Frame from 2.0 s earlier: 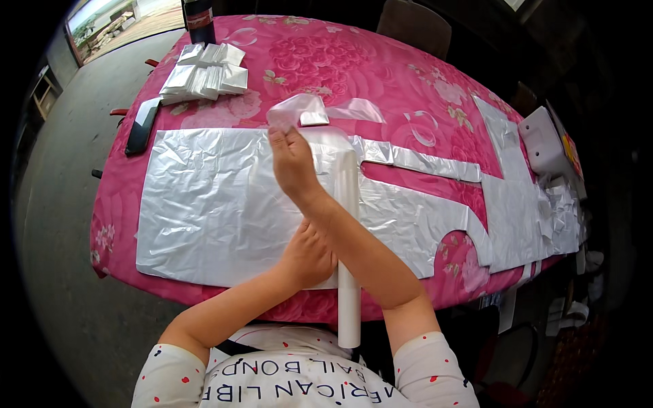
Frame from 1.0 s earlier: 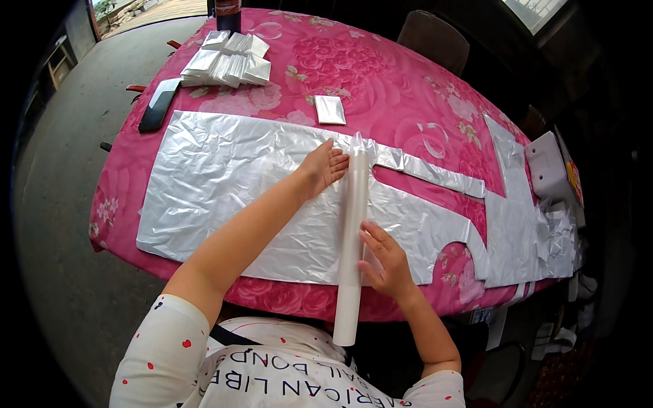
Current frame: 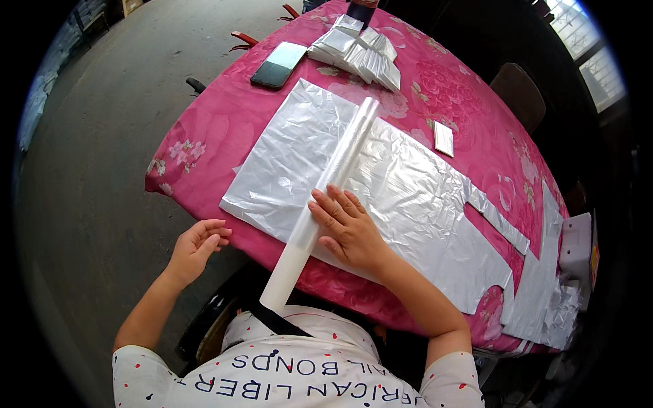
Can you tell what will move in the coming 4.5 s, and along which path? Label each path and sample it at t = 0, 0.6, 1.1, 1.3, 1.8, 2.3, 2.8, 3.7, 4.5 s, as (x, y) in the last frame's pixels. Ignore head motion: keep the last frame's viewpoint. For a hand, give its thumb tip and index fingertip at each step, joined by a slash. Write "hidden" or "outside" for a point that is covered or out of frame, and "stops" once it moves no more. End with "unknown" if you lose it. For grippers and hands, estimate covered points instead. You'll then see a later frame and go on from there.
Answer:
white plastic pipe: (322, 202) (278, 172) (377, 184) (392, 227) (357, 239) (337, 274) (334, 276) (397, 251) (419, 242)
translucent plastic apron: (333, 178) (289, 156) (392, 171) (413, 208) (377, 221) (364, 262) (366, 262) (390, 231) (389, 242)
left hand: (215, 234)/(224, 223) (245, 268)/(230, 230) (316, 299)/(310, 273) (310, 326)/(328, 324) (325, 294)/(321, 280) (298, 313)/(304, 313) (290, 321)/(296, 308) (374, 297)/(393, 272) (352, 331)/(377, 295)
right hand: (320, 237)/(312, 204) (256, 176)/(282, 136) (360, 195)/(366, 178) (396, 225)/(383, 189) (352, 232)/(356, 213) (436, 217)/(425, 215) (420, 228)/(417, 231) (429, 198)/(427, 201) (420, 262)/(432, 236)

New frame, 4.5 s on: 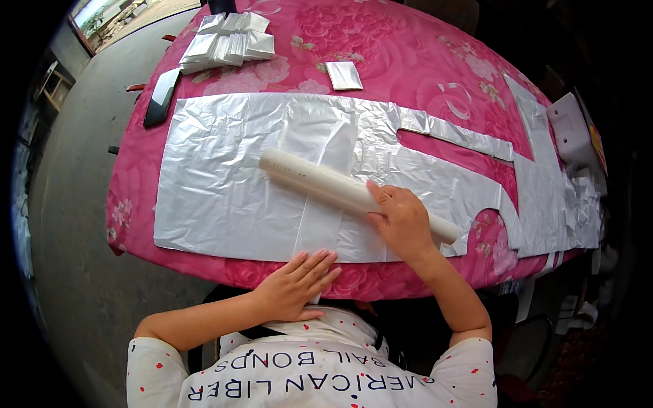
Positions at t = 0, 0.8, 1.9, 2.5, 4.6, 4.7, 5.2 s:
white plastic pipe: (359, 196) (332, 168) (316, 162) stops
translucent plastic apron: (324, 209) (320, 216) (319, 234) (319, 199) (316, 213) stops
left hand: (324, 314)/(337, 269) (316, 297)/(342, 281) (307, 266)/(318, 236) (330, 260)/(319, 213) (312, 232)/(315, 196) (331, 238)/(329, 199) (344, 246)/(316, 187)
right hand: (372, 217)/(371, 184) (352, 179)/(338, 151) (343, 250)/(331, 238) (330, 221)/(338, 220) (331, 211)/(342, 226) (332, 211)/(342, 226) (336, 231)/(349, 226)

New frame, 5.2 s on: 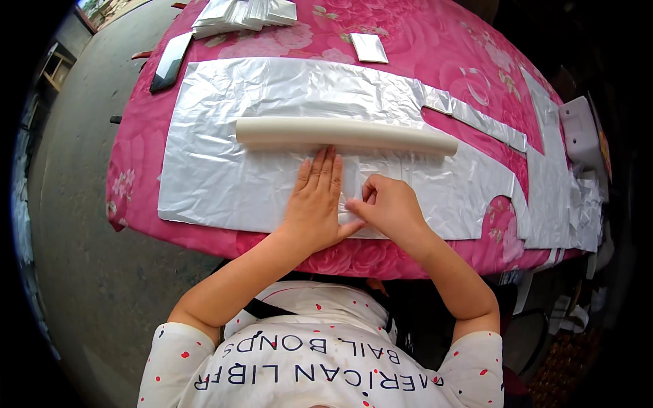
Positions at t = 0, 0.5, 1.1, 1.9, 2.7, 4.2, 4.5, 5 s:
white plastic pipe: (348, 134) (348, 134) (348, 134) (348, 134) (388, 188) hidden (400, 187) (402, 184)
translucent plastic apron: (345, 187) (334, 186) (272, 285) (379, 47) (386, 48) stops
translucent plastic apron: (291, 163) (291, 163) (291, 163) (291, 163) (291, 163) (394, 158) (402, 160) (401, 160)
left hand: (361, 221)/(335, 158) (291, 275)/(299, 264) (269, 286)/(268, 278) (277, 274)/(283, 261) (372, 233)/(377, 169) unknown
right hand: (355, 205)/(368, 201) (324, 193)/(321, 164) (276, 279)/(266, 267) (387, 59)/(399, 61) (398, 235)/(390, 208) (514, 202)/(516, 197) (523, 198)/(525, 200) (409, 221)/(413, 191)

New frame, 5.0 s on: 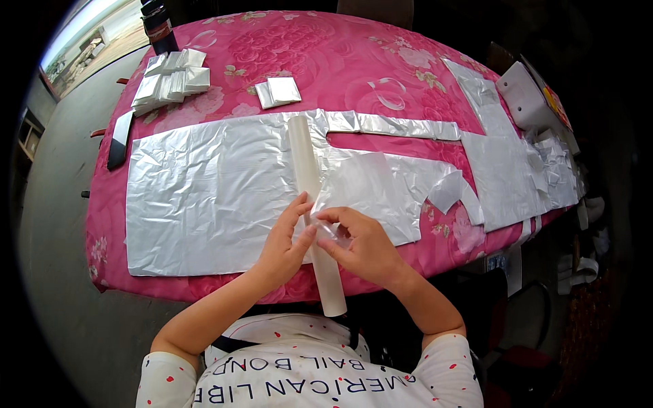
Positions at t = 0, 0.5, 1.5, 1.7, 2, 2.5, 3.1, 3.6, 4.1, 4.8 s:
white plastic pipe: (314, 207) (314, 207) (314, 207) (314, 207) (314, 207) (314, 214) (324, 213) (326, 216) (321, 214) (321, 214)
translucent plastic apron: (306, 189) (263, 200) (251, 207) (251, 207) (257, 202) (251, 204) (253, 199) (248, 193) (255, 188) (230, 197)
left hand: (315, 233)/(311, 204) (251, 245)/(254, 237) (284, 262)/(274, 252) (277, 259)/(276, 247) (272, 253)/(274, 250) (238, 239)/(240, 244) (177, 210)/(175, 198) (306, 223)/(306, 192) (306, 233)/(304, 192) (310, 231)/(306, 194)
right hand: (327, 242)/(326, 214) (283, 299)/(275, 265) (286, 270)/(287, 260) (353, 236)/(355, 227) (497, 202)/(499, 199) (325, 308)/(345, 296) (330, 306)/(344, 297) (331, 307)/(344, 302) (321, 146)/(319, 162) (190, 133)/(195, 137)

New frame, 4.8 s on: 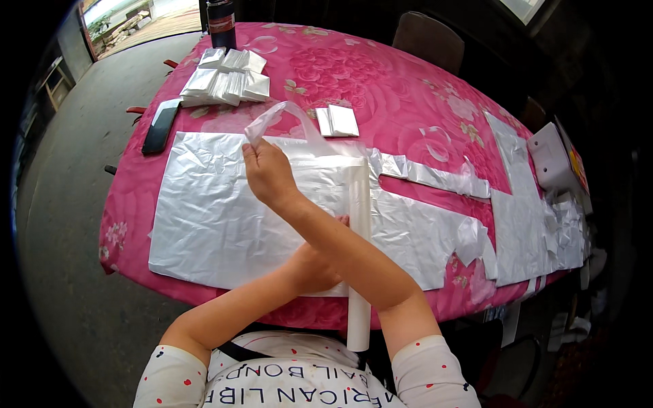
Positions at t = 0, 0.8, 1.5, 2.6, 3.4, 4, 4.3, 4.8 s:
white plastic pipe: (359, 248) (363, 252) (258, 225) (220, 217) (261, 222) (263, 281) (262, 284) (248, 323)
translucent plastic apron: (273, 214) (295, 224) (253, 207) (219, 191) (267, 195) (271, 261) (271, 264) (366, 217)
left hand: (346, 264)/(351, 229) (333, 152)/(345, 163) (187, 200)/(203, 201) (210, 318)/(219, 299) (252, 284)/(252, 275) (236, 339)/(252, 335) (238, 344)/(251, 335) (212, 363)/(222, 349)
right hand: (251, 144)/(254, 148) (371, 256)/(373, 233) (230, 336)/(205, 309) (184, 207)/(198, 191) (229, 243)/(242, 223) (322, 184)/(319, 188) (307, 208)/(308, 211) (418, 168)/(416, 172)

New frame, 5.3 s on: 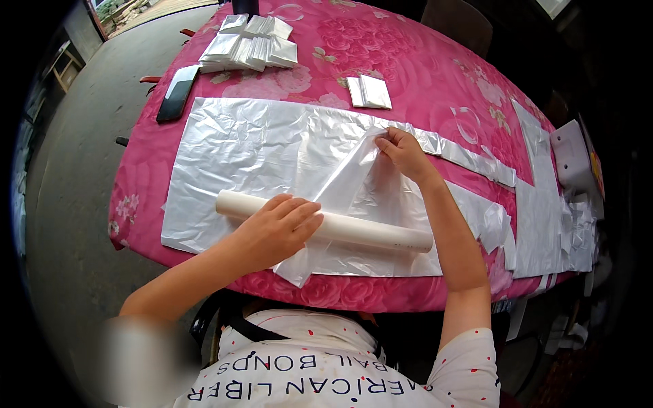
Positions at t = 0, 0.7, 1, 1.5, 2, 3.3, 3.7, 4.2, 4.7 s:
white plastic pipe: (325, 225) (323, 225) (400, 192) (345, 251) (354, 152) stops
translucent plastic apron: (337, 199) (335, 200) (330, 215) (330, 216) (329, 222) (338, 204) (336, 204) (335, 205) (339, 228)
left hand: (304, 251)/(316, 228) (329, 319)/(334, 266) (324, 317)/(336, 270) (323, 301)/(344, 280) (316, 310)/(338, 295) (329, 253)/(327, 211) (342, 265)/(329, 216) (321, 243)/(329, 207) (320, 253)/(332, 238)
right hand: (377, 140)/(377, 144) (334, 239)/(326, 205) (406, 217)/(409, 185) (367, 262)/(350, 240) (368, 171)/(356, 145) (345, 218)/(348, 232) (343, 223)/(349, 228) (346, 230)/(335, 202) (355, 233)/(342, 225)

